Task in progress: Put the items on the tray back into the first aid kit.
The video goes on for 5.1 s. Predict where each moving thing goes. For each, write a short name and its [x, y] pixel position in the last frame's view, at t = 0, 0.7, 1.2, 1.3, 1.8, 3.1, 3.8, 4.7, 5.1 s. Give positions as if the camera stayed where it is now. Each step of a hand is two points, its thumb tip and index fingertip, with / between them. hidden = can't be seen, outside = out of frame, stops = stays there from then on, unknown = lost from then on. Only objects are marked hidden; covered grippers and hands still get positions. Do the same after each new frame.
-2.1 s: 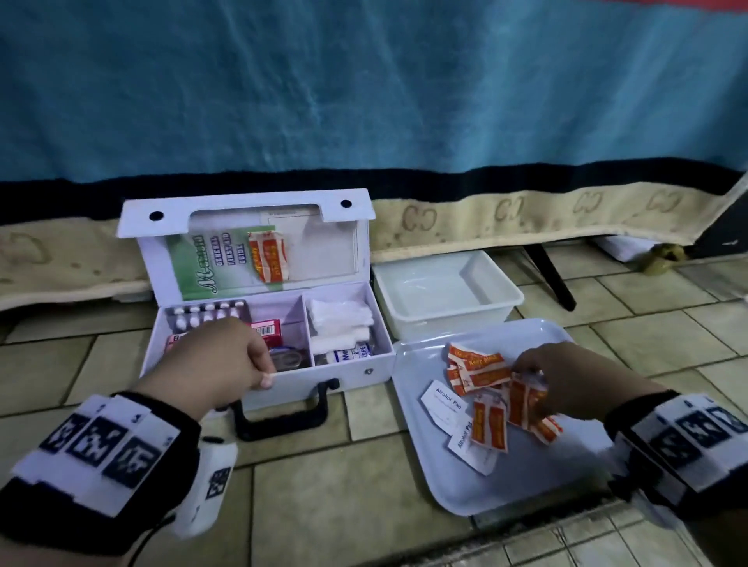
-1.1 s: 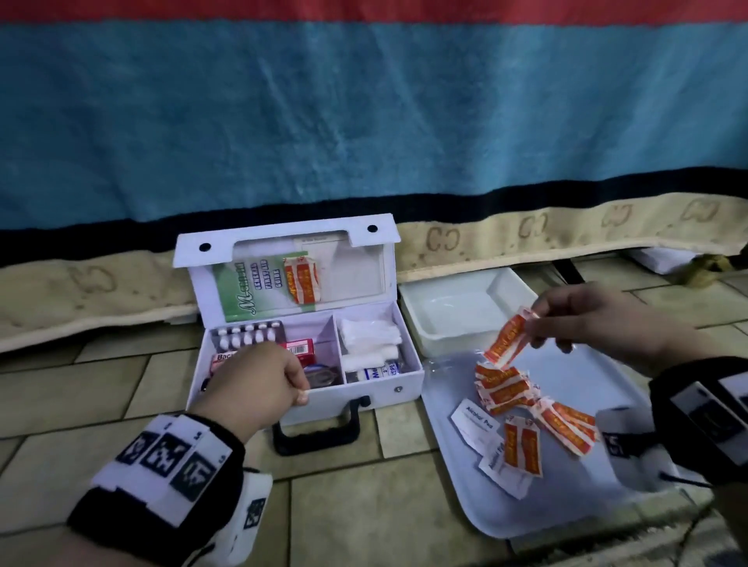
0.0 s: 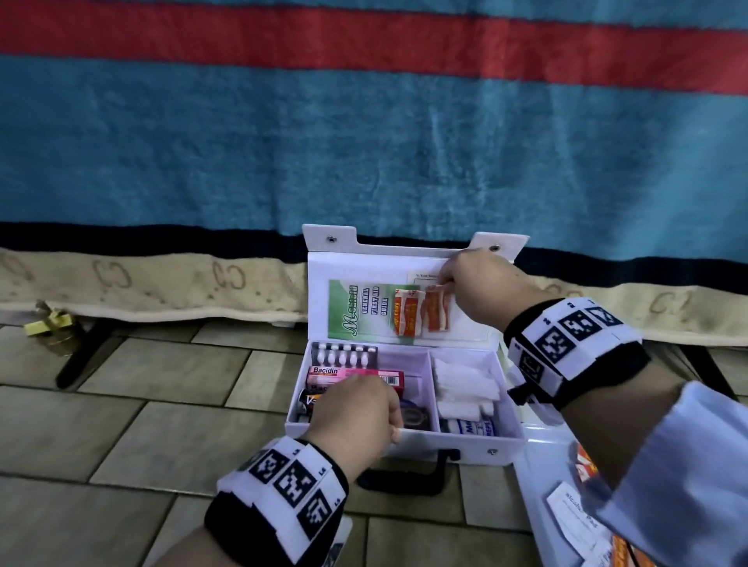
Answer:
orange adhesive bandage packet: [608, 466] [608, 466] [608, 466] [608, 466] [614, 470] [472, 269] [452, 313] [446, 311] [446, 311]
left hand: [391, 423]/[397, 423] [397, 427]/[401, 426] [399, 433]/[400, 440] [399, 435]/[400, 440] [399, 439]/[401, 440] [400, 426]/[403, 425] [391, 422]/[399, 425] [398, 431]/[400, 431] [400, 437]/[400, 439]
right hand: [457, 281]/[438, 287] [446, 300]/[445, 296] [662, 461]/[643, 426] [697, 527]/[672, 479] [625, 490]/[626, 463] [496, 259]/[465, 259] [462, 283]/[439, 284] [494, 293]/[480, 285] [644, 520]/[632, 495]

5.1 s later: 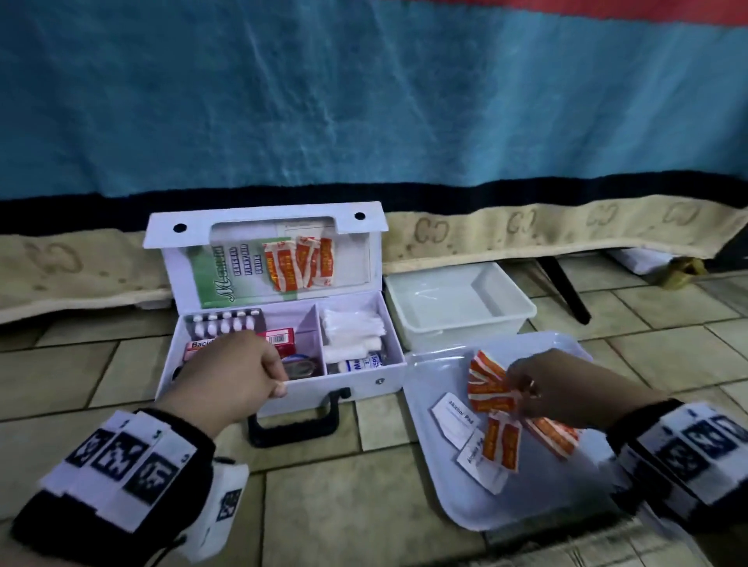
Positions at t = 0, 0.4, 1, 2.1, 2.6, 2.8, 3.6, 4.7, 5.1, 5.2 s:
orange adhesive bandage packet: [489, 369] [490, 376] [361, 324] [344, 258] [339, 257] [337, 257] [346, 259] stops
orange adhesive bandage packet: hidden hidden hidden [479, 372] [479, 372] [479, 372] [479, 372] [494, 366] [501, 360] [498, 361]
right hand: [506, 404]/[499, 387] [512, 400]/[516, 397] [374, 318]/[365, 315] [344, 229]/[327, 234] [343, 226]/[326, 229] [343, 229]/[329, 230] [371, 234]/[342, 226] [508, 377]/[511, 371] [506, 386]/[517, 375] [508, 379]/[514, 367]

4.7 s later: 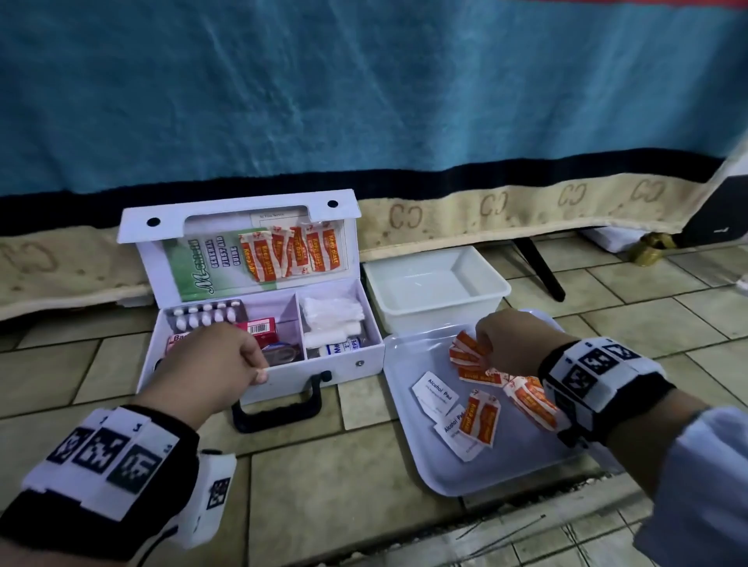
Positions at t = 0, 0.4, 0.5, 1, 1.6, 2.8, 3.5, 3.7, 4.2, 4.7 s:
orange adhesive bandage packet: [471, 345] [476, 337] [472, 338] [321, 261] [305, 220] [307, 246] [299, 246] stops
orange adhesive bandage packet: [466, 358] [466, 358] [466, 358] [466, 358] [466, 358] [466, 358] [466, 358] [474, 355] [478, 360] [401, 284]
right hand: [485, 354]/[488, 349] [482, 362]/[491, 351] [483, 354]/[487, 342] [332, 272]/[332, 275] [317, 209]/[307, 206] [313, 218]/[290, 219] [489, 353]/[474, 335] [490, 361]/[487, 349] [497, 353]/[496, 355] [415, 289]/[412, 285]

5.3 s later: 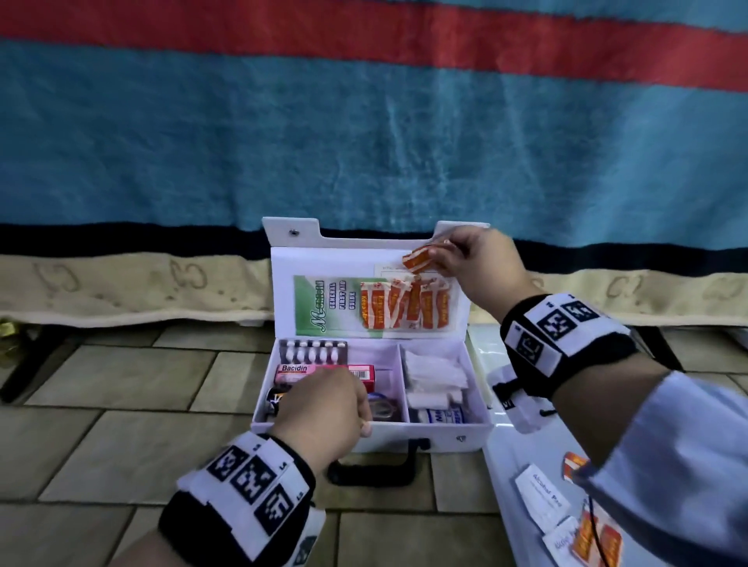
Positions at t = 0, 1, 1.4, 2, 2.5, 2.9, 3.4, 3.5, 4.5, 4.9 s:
orange adhesive bandage packet: [421, 257] [377, 306] [386, 302] stops
orange adhesive bandage packet: [685, 538] [685, 538] [685, 538] [685, 538] [666, 523] [672, 478] [399, 307] [359, 288] [309, 275] [308, 278]
left hand: [367, 424]/[368, 422] [366, 421]/[367, 419] [368, 420]/[371, 422] [370, 432]/[371, 432] [363, 434]/[370, 435] [372, 434]/[373, 441] [283, 312]/[302, 263] [273, 290]/[295, 232] [269, 291]/[292, 224] [271, 289]/[292, 221]
right hand: [431, 249]/[426, 250] [386, 279]/[375, 276] [399, 279]/[386, 267] [687, 546]/[672, 507] [675, 512]/[671, 517] [688, 491]/[704, 504] [408, 323]/[398, 319] [362, 294]/[361, 291] [311, 260]/[300, 261] [319, 265]/[298, 267]

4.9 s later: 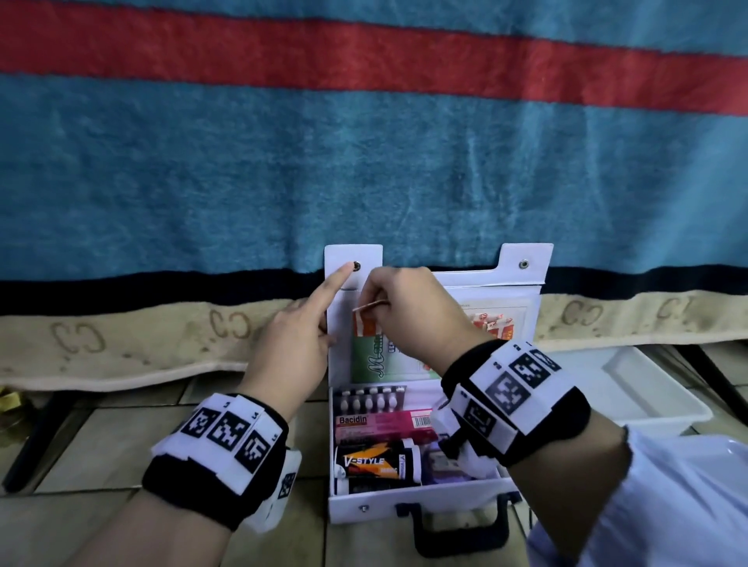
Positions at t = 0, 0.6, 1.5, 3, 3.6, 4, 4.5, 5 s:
orange adhesive bandage packet: [367, 320] [361, 329] [363, 347] stops
orange adhesive bandage packet: hidden hidden hidden outside [662, 436] [427, 328] [405, 296] [399, 309]
left hand: [325, 334]/[352, 260] [318, 326]/[350, 259] [327, 325]/[351, 259] [506, 482]/[515, 475] [424, 498]/[436, 496] [409, 479]/[404, 494] [404, 472]/[399, 473] [406, 470]/[401, 472]
right hand: [383, 307]/[360, 311] [374, 311]/[348, 285] [368, 314]/[349, 291] outside [660, 451]/[688, 476] [421, 336]/[423, 344] [417, 290]/[403, 297] [402, 289]/[402, 309]

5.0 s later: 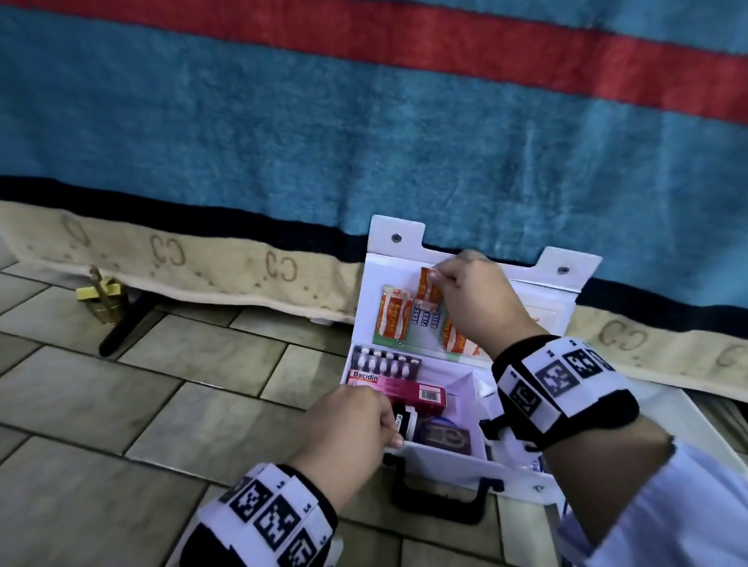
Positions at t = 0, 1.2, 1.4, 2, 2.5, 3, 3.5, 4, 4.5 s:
orange adhesive bandage packet: [429, 285] [421, 318] stops
orange adhesive bandage packet: outside outside outside outside outside [680, 556] [685, 555] outside hidden
white alcohol pad packet: outside outside outside outside outside outside outside [631, 524] [544, 382]
left hand: [400, 426]/[395, 427] [401, 427]/[394, 426] [401, 430]/[392, 430] [399, 435]/[421, 449] outside outside outside/[624, 537] [620, 507]/[635, 512] [528, 390]/[538, 363]
right hand: [435, 267]/[432, 287] [436, 285]/[420, 273] [433, 283]/[426, 289] outside outside/[689, 551] outside/[700, 551] [712, 566]/[708, 561] [718, 542]/[716, 517] [544, 390]/[559, 395]

